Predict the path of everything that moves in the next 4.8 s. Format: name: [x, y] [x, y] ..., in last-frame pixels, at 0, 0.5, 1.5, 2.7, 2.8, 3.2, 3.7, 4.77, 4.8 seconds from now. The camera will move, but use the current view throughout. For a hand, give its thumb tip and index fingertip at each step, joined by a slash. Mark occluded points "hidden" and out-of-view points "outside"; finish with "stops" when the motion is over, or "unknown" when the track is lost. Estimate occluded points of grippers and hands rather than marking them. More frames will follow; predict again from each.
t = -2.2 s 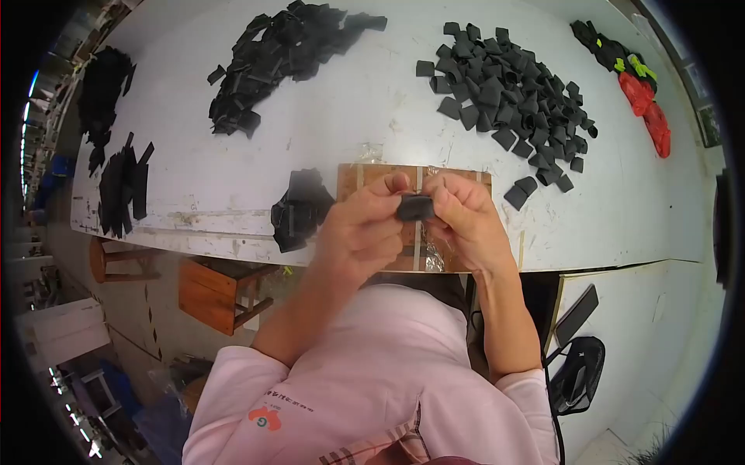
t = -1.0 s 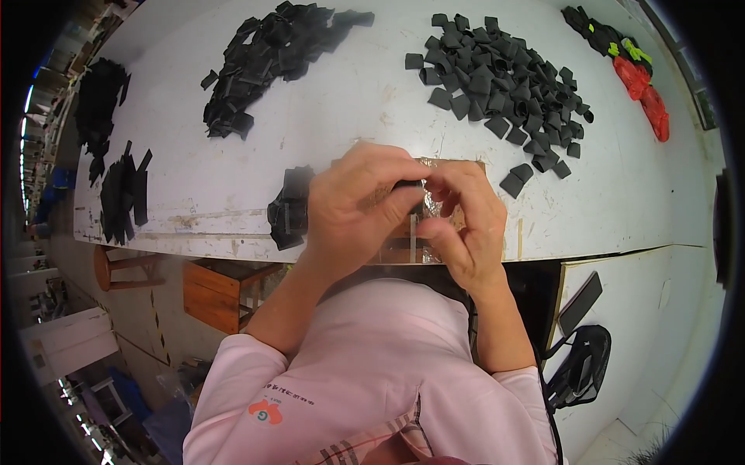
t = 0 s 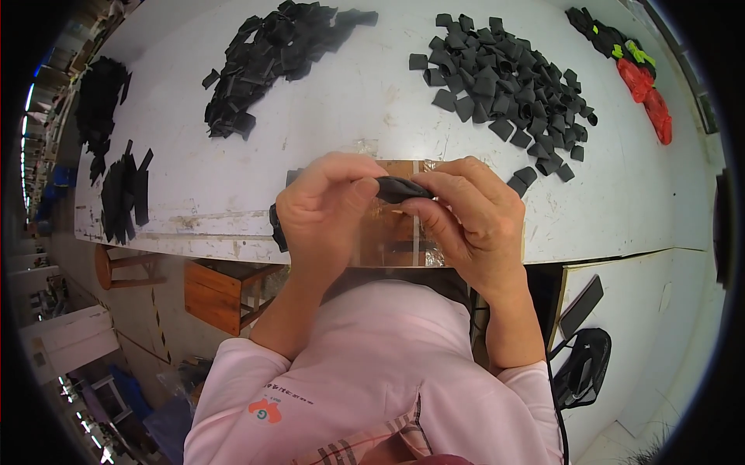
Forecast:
small black fabric sleeve: [402, 189] [412, 195] [410, 200] [414, 105] stops
small black fabric sleeve: hidden hidden hidden [508, 139] [503, 161] [444, 177] [423, 194] [408, 198] [410, 197]
left hand: [370, 179]/[373, 177] [413, 200]/[412, 187] [400, 194]/[399, 191] [409, 253]/[412, 247] [424, 244]/[426, 233] [413, 183]/[413, 166] [405, 189]/[416, 174] [391, 193]/[392, 187] [392, 194]/[393, 187]
right hand: [416, 205]/[425, 185] [418, 201]/[422, 187] [412, 204]/[419, 195] [511, 149]/[511, 139] [501, 172]/[504, 156] [462, 212]/[468, 193] [425, 208]/[432, 185] [426, 206]/[426, 192] [428, 205]/[426, 191]

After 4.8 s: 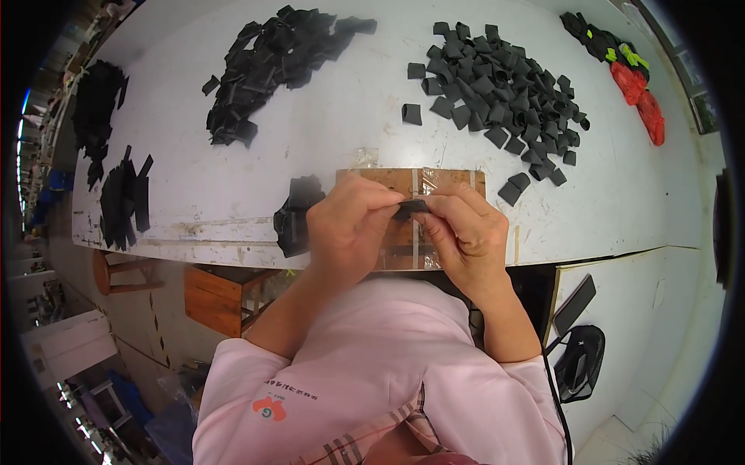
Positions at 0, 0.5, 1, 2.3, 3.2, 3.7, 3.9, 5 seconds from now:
small black fabric sleeve: hidden hidden hidden [361, 230] [406, 266] [413, 250] [413, 233] [426, 208]
left hand: [394, 205]/[395, 199] [404, 207]/[410, 196] outside [345, 242]/[350, 240] [398, 263]/[398, 263] [406, 256]/[403, 254] [400, 239]/[398, 236] [410, 192]/[407, 156]
right hand: [426, 214]/[425, 202] [419, 216]/[421, 207] [479, 193]/[467, 198] [375, 221]/[366, 228] [412, 244]/[411, 237] [418, 253]/[422, 246] [421, 246]/[422, 239] [436, 194]/[448, 181]

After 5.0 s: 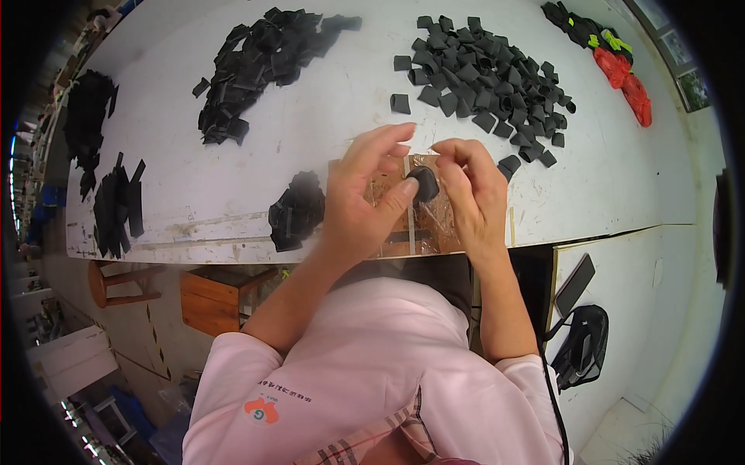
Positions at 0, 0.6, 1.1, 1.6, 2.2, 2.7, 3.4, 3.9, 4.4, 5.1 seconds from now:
small black fabric sleeve: [423, 184] [403, 178] [420, 176] hidden hidden hidden hidden hidden hidden hidden
small black fabric sleeve: hidden hidden hidden hidden [425, 234] [429, 239] [413, 220] [445, 205] [415, 178] [411, 181]
left hand: [406, 169]/[401, 133] [368, 172]/[376, 166] [404, 193]/[405, 187] [304, 217]/[295, 211] [400, 229]/[408, 218] [414, 232]/[416, 231] [403, 217]/[401, 202] [370, 183]/[379, 174] [381, 159]/[400, 144] [405, 185]/[396, 143]
right hand: [431, 169]/[442, 158] [430, 185]/[430, 175] [438, 189]/[440, 183] [408, 217]/[403, 226] [436, 207]/[430, 211] [429, 212]/[424, 218] [422, 213]/[427, 205] [474, 182]/[456, 203] [444, 154]/[438, 181] [431, 166]/[435, 170]

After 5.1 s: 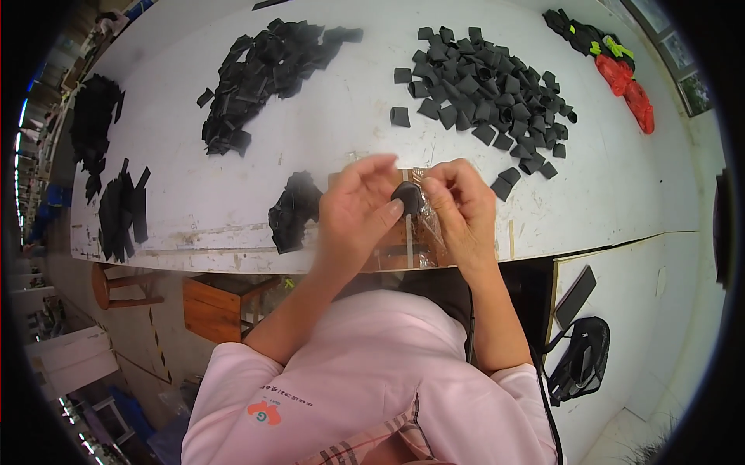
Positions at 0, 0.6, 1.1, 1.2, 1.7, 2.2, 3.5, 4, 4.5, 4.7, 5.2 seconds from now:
small black fabric sleeve: [406, 196] [390, 189] [390, 197] [392, 202] [412, 195] [509, 104] hidden hidden hidden hidden hidden
small black fabric sleeve: hidden hidden hidden hidden hidden hidden [385, 240] [424, 229] [408, 230] [408, 223] [403, 239]
left hand: [399, 201]/[391, 159] [356, 179]/[365, 173] [363, 189]/[365, 181] [360, 196]/[367, 193] [412, 198]/[405, 186] [332, 212]/[324, 205] [386, 245]/[389, 247] [371, 212]/[374, 205] [403, 235]/[403, 233] [394, 232]/[395, 224] [392, 241]/[393, 227]
right hand: [426, 182]/[431, 185] [407, 203]/[417, 188] [413, 202]/[417, 193] [411, 203]/[414, 197] [416, 204]/[416, 195] [511, 118]/[493, 126] [393, 246]/[398, 239] [428, 233]/[431, 227] [416, 238]/[417, 231] [407, 243]/[409, 232] [413, 239]/[410, 235]

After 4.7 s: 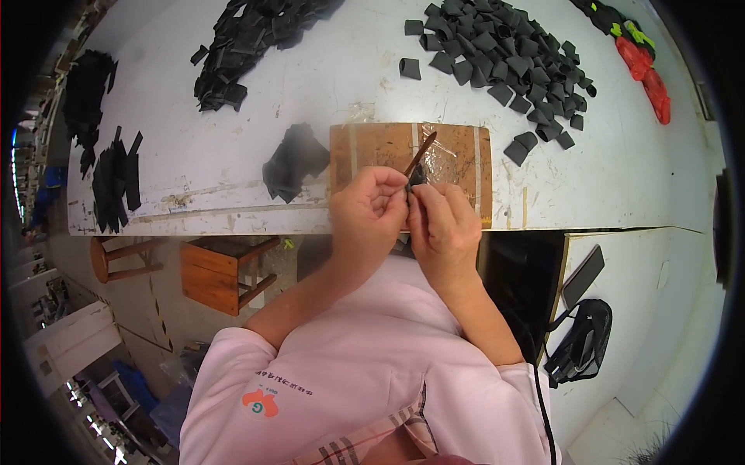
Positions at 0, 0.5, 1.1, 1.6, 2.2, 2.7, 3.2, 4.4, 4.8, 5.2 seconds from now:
small black fabric sleeve: [417, 180] [411, 197] [421, 140] [427, 155] [412, 151] [437, 146] [424, 149] hidden hidden hidden
small black fabric sleeve: hidden hidden hidden hidden hidden hidden hidden hidden [340, 167] [405, 177]
left hand: [401, 190]/[402, 181] [399, 199]/[400, 183] [386, 123]/[409, 111] [420, 146]/[428, 115] [374, 140]/[383, 132] [422, 149]/[427, 137] [415, 149]/[419, 141] [289, 190]/[288, 189] [326, 165]/[331, 166] [403, 190]/[400, 191]
right hand: [416, 202]/[419, 189] [422, 198]/[419, 193] [443, 118]/[439, 147] [424, 171]/[450, 134] [427, 157]/[434, 149] [433, 157]/[429, 143] [435, 158]/[433, 146] [399, 208]/[396, 213] [394, 207]/[395, 203] [416, 192]/[421, 182]

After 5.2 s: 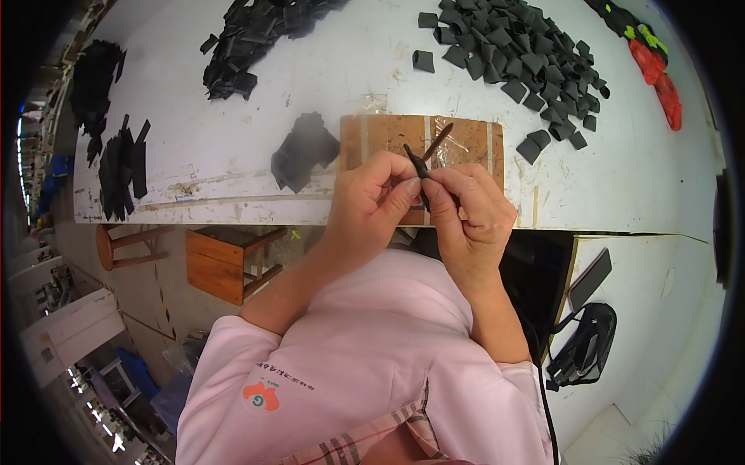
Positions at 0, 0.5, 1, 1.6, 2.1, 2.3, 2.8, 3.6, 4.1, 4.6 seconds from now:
small black fabric sleeve: [418, 170] [434, 191] [453, 195] [448, 192] [447, 191] [449, 190] [437, 177] [433, 176] [430, 147] [435, 144]
left hand: [415, 183]/[412, 184] [420, 192]/[423, 192] [427, 193]/[432, 187] [423, 188]/[429, 186] [428, 185]/[430, 185] [430, 185]/[433, 185] [424, 183]/[423, 180] [410, 170]/[411, 159] [402, 132]/[417, 120] [417, 134]/[416, 101]
right hand: [428, 186]/[434, 175] [446, 176]/[436, 173] [463, 175]/[452, 182] [459, 174]/[448, 181] [464, 177]/[437, 181] [466, 172]/[432, 185] [443, 194]/[454, 178] [459, 169]/[451, 180] [453, 116]/[442, 144] [449, 125]/[453, 136]

